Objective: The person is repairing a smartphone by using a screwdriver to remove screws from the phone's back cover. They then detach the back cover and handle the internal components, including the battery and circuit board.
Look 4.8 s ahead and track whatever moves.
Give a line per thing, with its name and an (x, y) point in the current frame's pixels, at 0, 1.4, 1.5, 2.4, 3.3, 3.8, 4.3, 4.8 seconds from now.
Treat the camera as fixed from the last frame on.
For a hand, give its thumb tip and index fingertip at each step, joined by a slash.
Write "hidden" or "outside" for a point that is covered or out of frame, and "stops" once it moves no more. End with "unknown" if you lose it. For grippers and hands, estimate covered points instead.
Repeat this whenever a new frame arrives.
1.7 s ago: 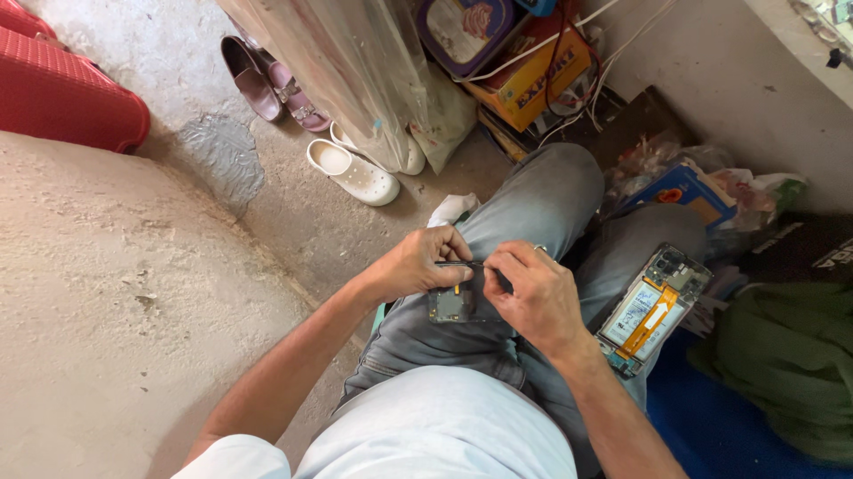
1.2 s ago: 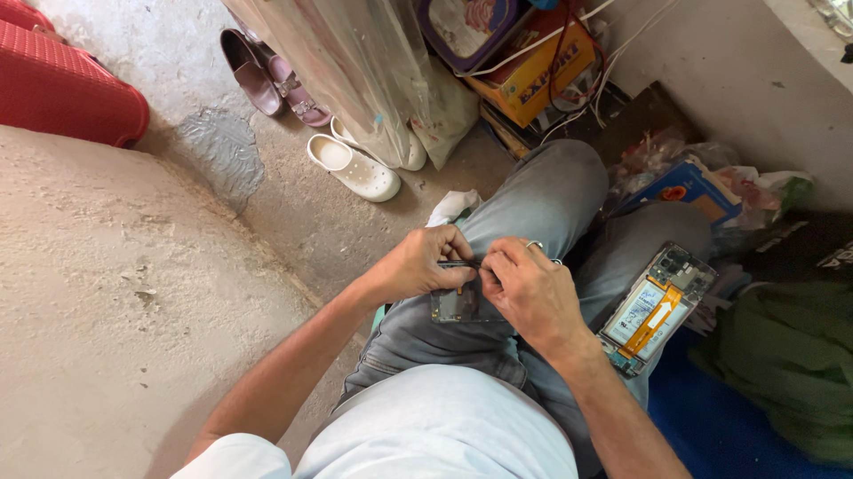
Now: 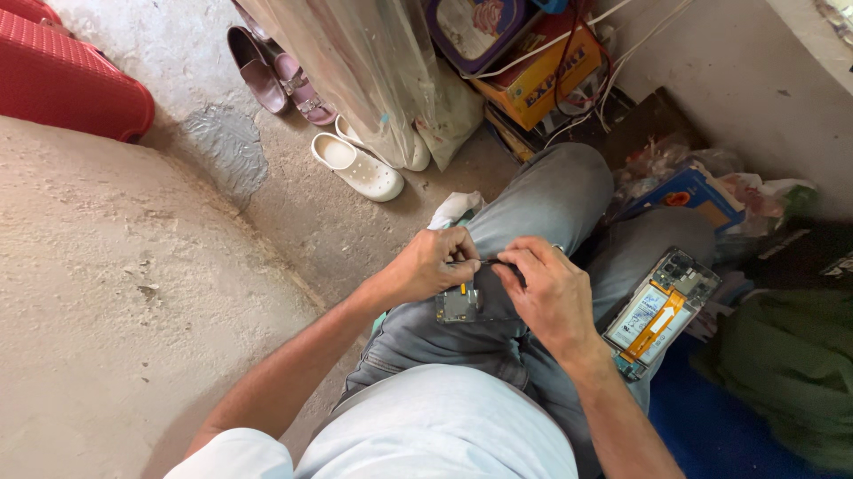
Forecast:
black hollow phone back frame: (488, 291) (488, 295) (488, 295) (514, 369) (516, 392) (516, 393) (514, 389) (516, 384)
left hand: (477, 266)/(469, 264) (475, 270)/(470, 266) (478, 272)/(471, 266) (503, 334)/(498, 329) (501, 358)/(496, 348) (507, 357)/(500, 343) (504, 358)/(499, 342) (494, 357)/(502, 348)
right hand: (496, 267)/(504, 256) (492, 269)/(502, 261) (492, 268)/(501, 262) (527, 333)/(519, 330) (521, 356)/(516, 355) (519, 359)/(523, 354) (518, 366)/(519, 344) (530, 362)/(527, 356)

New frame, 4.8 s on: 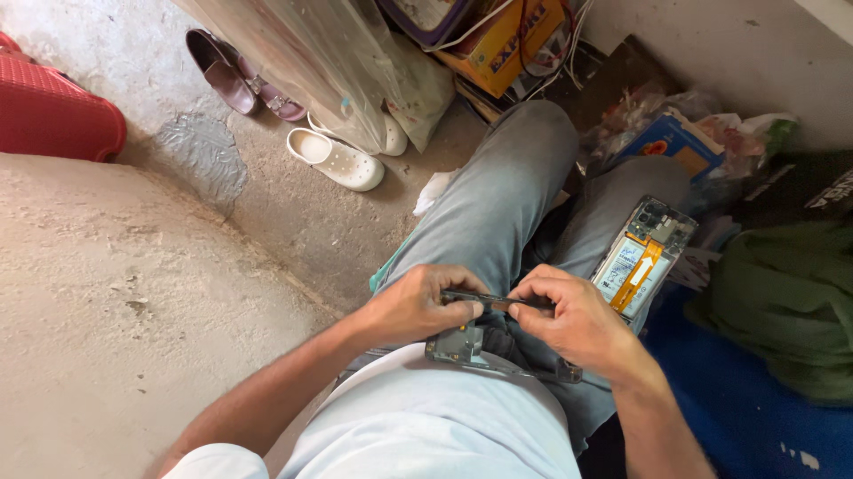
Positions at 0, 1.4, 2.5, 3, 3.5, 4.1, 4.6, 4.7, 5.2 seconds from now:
black hollow phone back frame: (498, 335) (490, 316) (494, 313) (500, 321) stops
left hand: (472, 311)/(481, 303) (479, 291)/(490, 287) (476, 285)/(485, 274) (480, 297)/(486, 285) (488, 302)/(491, 286) (482, 291)/(490, 295) (478, 294)/(488, 298) (478, 294)/(486, 297) (477, 294)/(481, 289)
right hand: (511, 313)/(508, 309) (493, 302)/(506, 286) (499, 291)/(518, 270) (502, 294)/(505, 277) (501, 293)/(504, 279) (507, 295)/(506, 279) (493, 300)/(504, 284) stops

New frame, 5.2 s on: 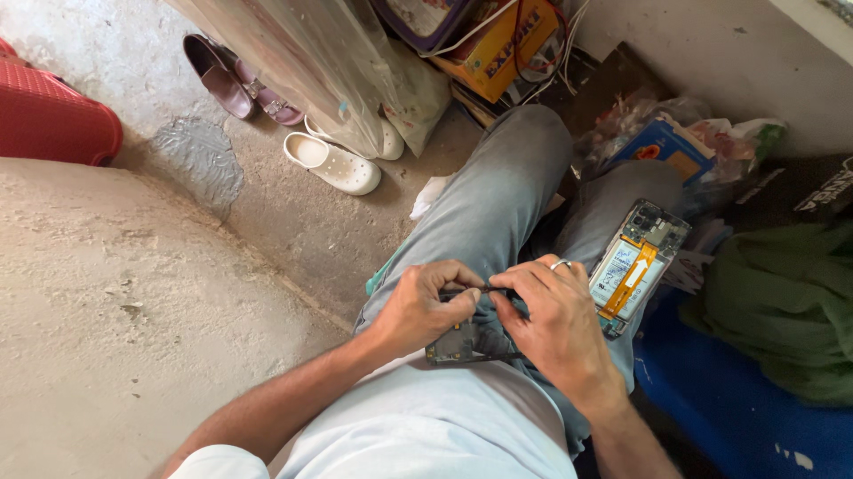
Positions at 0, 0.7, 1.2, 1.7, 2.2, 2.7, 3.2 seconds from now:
black hollow phone back frame: (496, 325) (497, 325) (496, 321) (496, 321) (497, 328) (501, 326) (501, 293)
left hand: (474, 293)/(479, 288) (469, 296)/(472, 275) (476, 296)/(470, 279) (476, 299)/(471, 275) (465, 291)/(471, 280) (471, 292)/(467, 292) (465, 271)/(468, 278)
right hand: (494, 299)/(495, 281) (493, 297)/(498, 283) (494, 296)/(498, 282) (493, 295)/(498, 282) (498, 294)/(494, 285) (499, 287)/(491, 285) (603, 211)/(587, 205)

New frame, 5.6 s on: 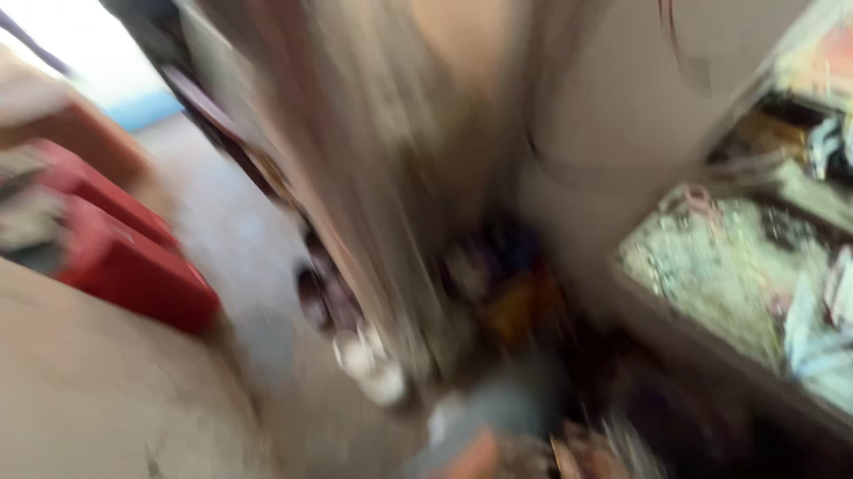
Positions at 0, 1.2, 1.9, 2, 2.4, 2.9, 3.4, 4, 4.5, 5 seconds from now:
left hand: (541, 439)/(549, 434) (533, 469)/(543, 456) (535, 472)/(538, 451) (535, 473)/(539, 451) (537, 473)/(538, 458) (535, 475)/(538, 460) outside/(543, 468) outside/(543, 469) outside/(542, 464) (535, 473)/(542, 470)

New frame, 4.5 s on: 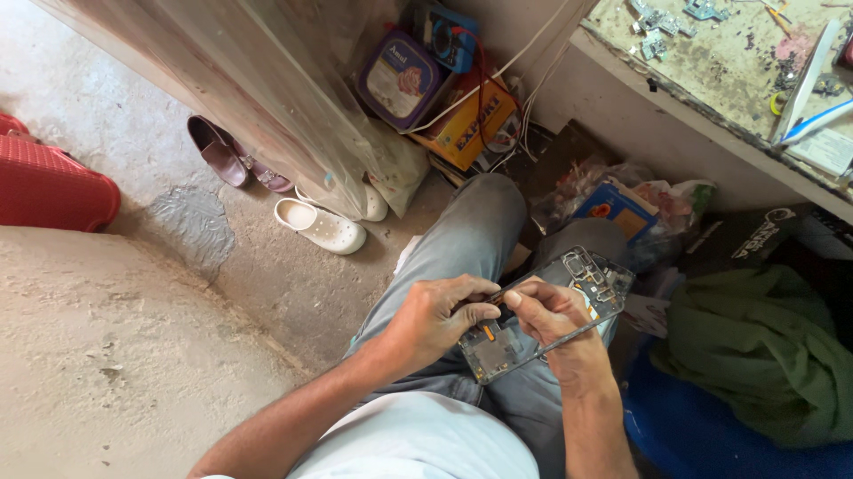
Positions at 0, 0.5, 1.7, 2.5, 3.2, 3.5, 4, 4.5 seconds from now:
black hollow phone back frame: (538, 315) (533, 317) (534, 332) (527, 321) (529, 325) (527, 325) (511, 351) (507, 355)
left hand: (497, 313)/(496, 290) (488, 300)/(496, 294) (493, 319)/(496, 302) (483, 297)/(491, 295) (485, 299)/(495, 295) (484, 296)/(496, 293) (487, 307)/(495, 299) (480, 318)/(483, 311)
right hand: (514, 296)/(507, 301) (515, 304)/(506, 290) (508, 306)/(504, 318) (511, 306)/(499, 312) (512, 307)/(500, 313) (547, 302)/(528, 297) (570, 333)/(556, 318) (564, 333)/(549, 321)

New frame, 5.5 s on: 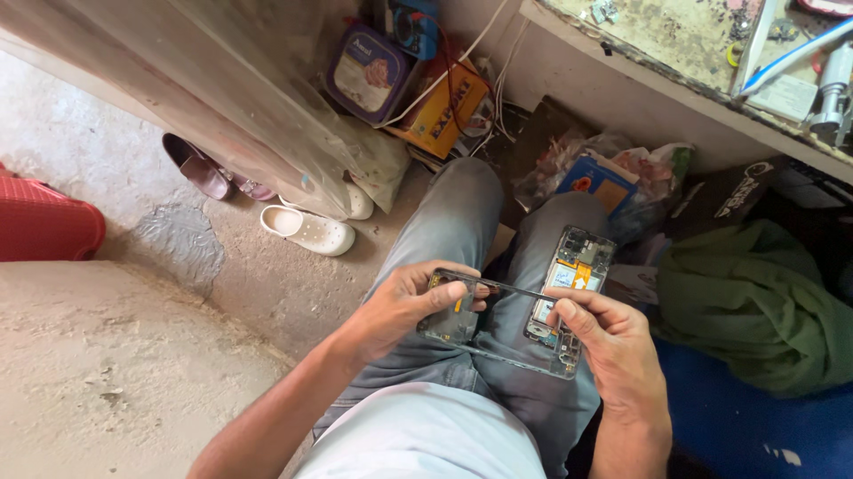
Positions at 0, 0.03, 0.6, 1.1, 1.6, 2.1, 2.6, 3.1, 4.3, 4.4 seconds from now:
black hollow phone back frame: (501, 322) (500, 322) (500, 326) (495, 325) (495, 327) (494, 328) (492, 333) (649, 342) (666, 321) (636, 315)
left hand: (458, 286)/(475, 280) (460, 287)/(477, 281) (463, 294)/(476, 298) (468, 305)/(469, 304) (462, 308)/(471, 293) (462, 309)/(474, 306) (470, 315)/(469, 295) (490, 293)/(493, 277) (518, 305)/(522, 297) (516, 298)/(520, 292)
right hand: (566, 308)/(551, 295) (566, 309)/(550, 295) (558, 318)/(547, 300) (554, 315)/(543, 299) (549, 310)/(533, 298) (548, 309)/(534, 298) (545, 331)/(534, 309) (695, 398)/(685, 372) (639, 388)/(677, 362) (599, 376)/(639, 352)

